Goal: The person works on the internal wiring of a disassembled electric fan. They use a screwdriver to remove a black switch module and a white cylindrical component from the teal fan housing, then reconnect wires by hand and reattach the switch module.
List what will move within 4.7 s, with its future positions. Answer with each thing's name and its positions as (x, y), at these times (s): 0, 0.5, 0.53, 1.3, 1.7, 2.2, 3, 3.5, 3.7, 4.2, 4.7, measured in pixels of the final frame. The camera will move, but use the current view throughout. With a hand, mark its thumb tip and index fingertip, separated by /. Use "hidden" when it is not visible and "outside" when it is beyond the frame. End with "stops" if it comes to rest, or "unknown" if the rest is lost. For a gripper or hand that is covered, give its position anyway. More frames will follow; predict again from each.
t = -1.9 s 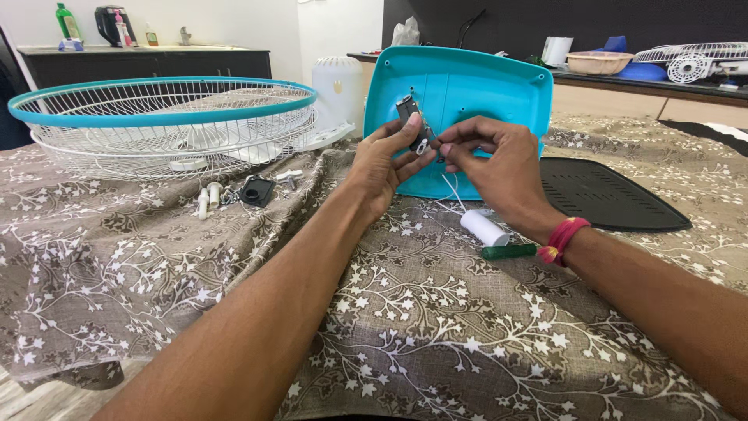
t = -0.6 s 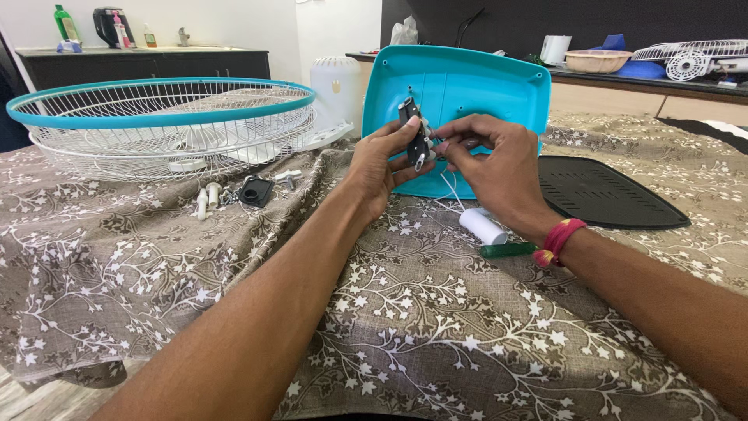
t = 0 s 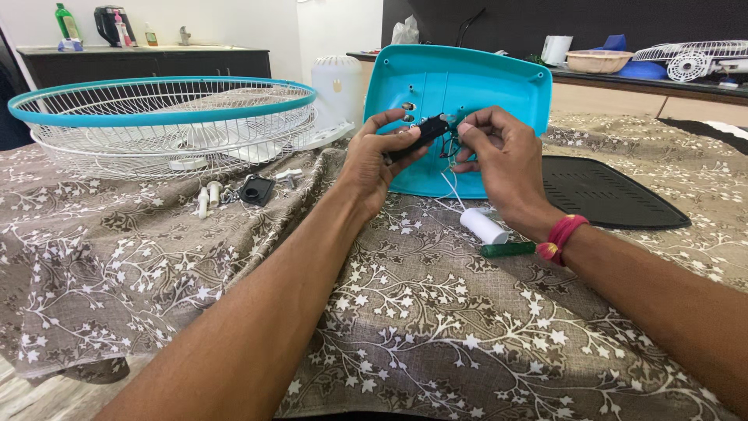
black switch module: (417, 136) (404, 140) (403, 141) (402, 143) (404, 138) (415, 134) (420, 138) (418, 141) (419, 142) stops
thin red and black wires: (451, 140) (445, 146) (445, 146) (440, 149) (434, 147) (436, 152) (437, 155) (437, 155) (437, 156) hidden hidden
left hand: (413, 130)/(403, 114) (413, 135)/(400, 120) (413, 135)/(402, 120) (396, 113)/(412, 127) (399, 134)/(417, 141) (408, 134)/(424, 142) (414, 137)/(427, 150) (412, 137)/(428, 153) (412, 135)/(429, 153) (419, 137)/(430, 156) (419, 138)/(432, 157)
right hand: (463, 127)/(459, 132) (463, 129)/(458, 125) (460, 131)/(456, 127) (443, 145)/(438, 140) (434, 154)/(430, 140) (437, 153)/(432, 141) (434, 154)/(448, 135) (433, 152)/(450, 135) (433, 152)/(443, 136) (435, 152)/(435, 151) (435, 151)/(433, 148)

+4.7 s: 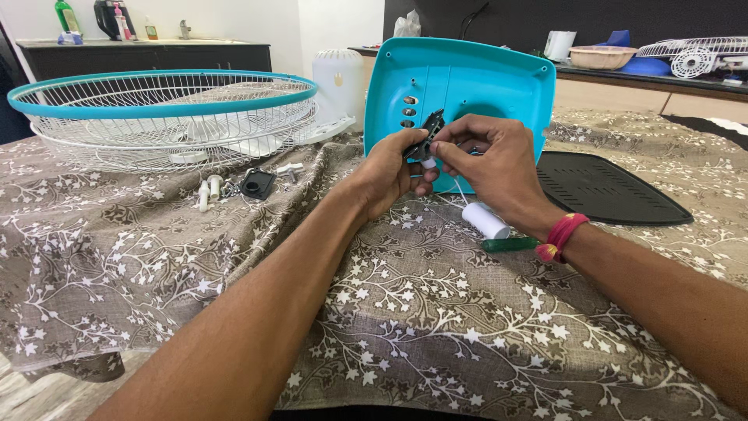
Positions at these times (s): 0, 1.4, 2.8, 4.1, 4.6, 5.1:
black switch module: (427, 138) (424, 135) (418, 128) (427, 133) (401, 127) (399, 135)
left hand: (422, 133)/(434, 151) (422, 135)/(437, 151) (413, 110)/(419, 114) (417, 113)/(432, 104) (391, 107)/(407, 102) (385, 110)/(410, 120)
right hand: (438, 145)/(436, 142) (435, 144)/(443, 136) (438, 147)/(431, 148) (439, 150)/(435, 159) (448, 114)/(452, 108) (434, 126)/(437, 111)

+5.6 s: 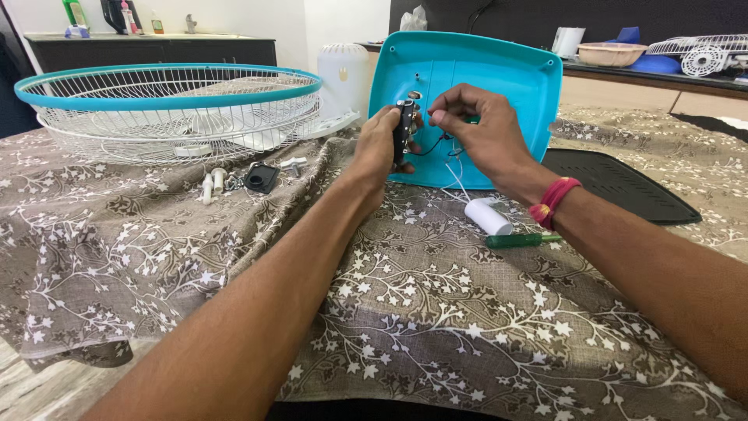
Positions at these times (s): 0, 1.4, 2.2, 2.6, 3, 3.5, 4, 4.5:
right hand: (433, 118)/(432, 115) (443, 119)/(436, 117) (431, 127)/(429, 99) (428, 129)/(428, 120) (433, 131)/(429, 123) (429, 132)/(441, 107) (436, 120)/(428, 120) (439, 117)/(427, 115)

